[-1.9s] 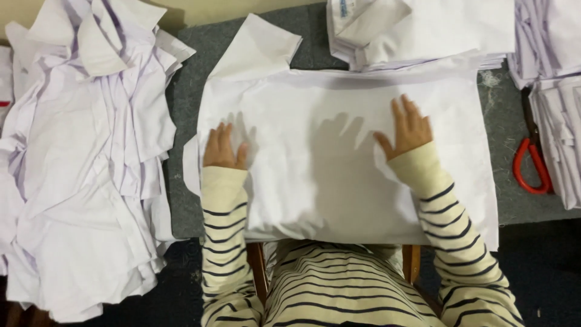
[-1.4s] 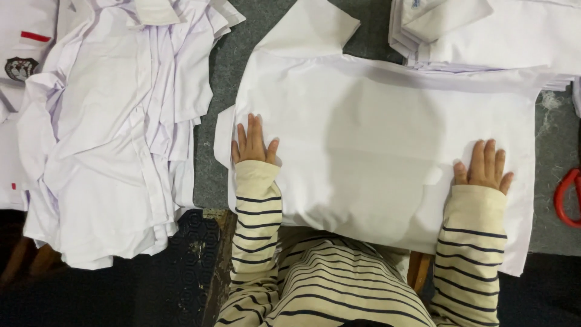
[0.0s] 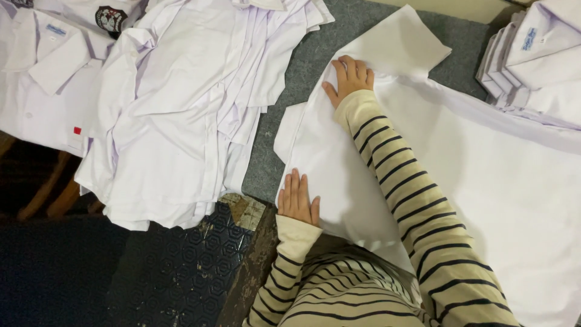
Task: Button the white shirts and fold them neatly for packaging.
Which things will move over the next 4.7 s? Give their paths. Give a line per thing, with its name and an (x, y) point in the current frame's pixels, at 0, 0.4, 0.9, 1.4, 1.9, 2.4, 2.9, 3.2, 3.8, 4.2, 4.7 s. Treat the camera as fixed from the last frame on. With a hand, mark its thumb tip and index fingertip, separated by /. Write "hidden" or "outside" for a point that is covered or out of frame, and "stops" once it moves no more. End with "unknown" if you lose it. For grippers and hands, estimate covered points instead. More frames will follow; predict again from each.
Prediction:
white short-sleeved shirt: (440, 180) (439, 181) (438, 183) (430, 187) (430, 185) (436, 181) (437, 183) (434, 183) (432, 189) stops
left hand: (316, 198)/(303, 176) (283, 206)/(273, 200) (275, 210)/(269, 206) (294, 167)/(285, 147) (295, 168)/(283, 146) (297, 166)/(285, 143) (297, 169)/(285, 144) (298, 169)/(285, 144) (294, 178)/(285, 149) (293, 185)/(285, 154) (294, 181)/(287, 155)
right hand: (326, 84)/(335, 63) (325, 84)/(336, 60) (325, 85)/(334, 61) (283, 138)/(275, 131) (282, 123)/(277, 105) (308, 125)/(309, 112) (327, 122)/(330, 99) (365, 103)/(374, 80) (484, 147)/(497, 133) (479, 212)/(492, 199) (499, 272)/(506, 259)

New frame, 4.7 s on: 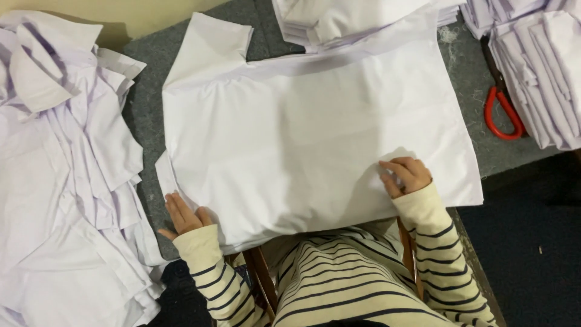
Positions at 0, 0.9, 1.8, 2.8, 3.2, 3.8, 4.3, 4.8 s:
white short-sleeved shirt: (313, 141) (321, 129) (322, 131) (320, 138) (325, 141) (325, 144) (313, 128) (316, 124)
left hand: (197, 211)/(172, 195) (207, 239)/(206, 244) (186, 251)/(193, 265) (208, 248)/(206, 254) (198, 264)/(193, 250) (191, 277)/(193, 256) (173, 211)/(178, 206) (184, 202)/(186, 205)
right hand: (389, 172)/(388, 158) (479, 211)/(490, 184) (483, 174)/(492, 173) (486, 184)/(471, 175) (502, 208)/(488, 179) (514, 209)/(502, 185) (471, 124)/(483, 134) (461, 125)/(471, 130)

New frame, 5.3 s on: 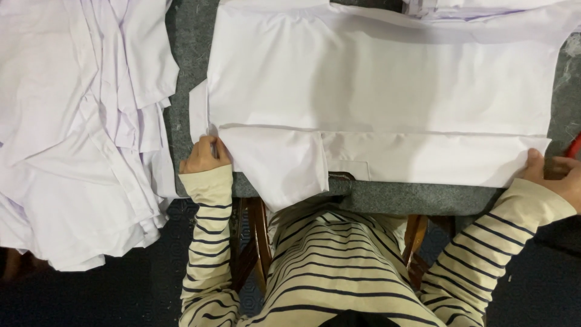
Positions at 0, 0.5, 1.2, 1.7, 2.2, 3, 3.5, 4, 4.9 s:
white short-sleeved shirt: (377, 98) (376, 102) (389, 102) (397, 95) (403, 105) (385, 105) (393, 108) stops
left hand: (214, 139)/(214, 145) (233, 146)/(243, 135) (250, 139)/(245, 122) (264, 142)/(245, 115) (265, 152)/(264, 133) (327, 167)/(332, 140) (322, 174)/(328, 151) (234, 162)/(232, 150) (234, 136)/(227, 142)
right hand: (536, 146)/(558, 160) (354, 172)/(344, 173) (349, 105)/(354, 106) (345, 76)/(352, 57) (349, 105)/(363, 71) (368, 184)/(377, 146) (479, 171)/(508, 148) (477, 168)/(507, 146) (482, 169)/(512, 147)

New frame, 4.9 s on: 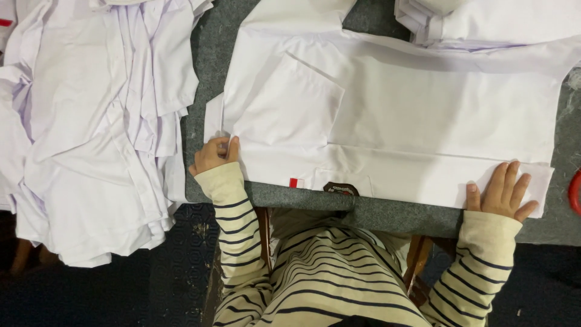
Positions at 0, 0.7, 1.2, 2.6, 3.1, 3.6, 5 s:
left hand: (236, 140)/(229, 145) (257, 157)/(249, 152) (343, 167)/(340, 147) (347, 168)/(345, 139) stops
right hand: (476, 184)/(507, 165) (462, 176)/(493, 155) (342, 177)/(343, 152) (435, 174)/(459, 145) (500, 171)/(532, 151) (441, 168)/(444, 196) outside/(551, 171)

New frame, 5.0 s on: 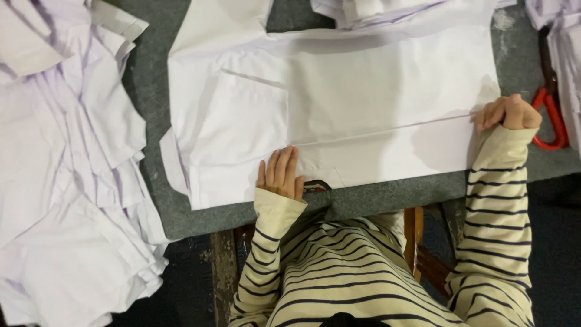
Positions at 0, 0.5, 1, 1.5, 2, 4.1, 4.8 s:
white short-sleeved shirt: (334, 109) (330, 114) (338, 109) (338, 109) (357, 92) (333, 106) (322, 113)
left hand: (301, 176)/(295, 151) (297, 163)/(294, 188) (228, 166)/(232, 189) (187, 176)/(197, 196) (141, 210)/(166, 222) (201, 192)/(194, 191) (207, 171)/(221, 177)
right hand: (514, 92)/(492, 126) (500, 103)/(486, 127) (513, 97)/(501, 100) (515, 99)/(516, 120) (516, 102)/(514, 102) unknown

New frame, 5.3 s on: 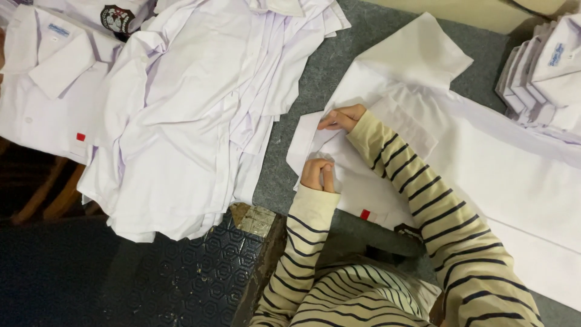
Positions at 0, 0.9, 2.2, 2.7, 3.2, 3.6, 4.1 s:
white short-sleeved shirt: (454, 177) (453, 175) (471, 191) (470, 190) (474, 191) (469, 189) (469, 192)
left hand: (328, 166)/(332, 166) (328, 167)/(334, 169) (360, 186)/(352, 170) (351, 185)/(348, 157) (364, 179)/(351, 154) (375, 182)/(353, 153) (373, 182)/(353, 152)
right hand: (329, 111)/(320, 122) (359, 60)/(346, 63) (400, 117)/(409, 120) (397, 119)/(411, 118) (361, 174)/(339, 154) (364, 157)/(363, 125) (394, 127)/(403, 104)

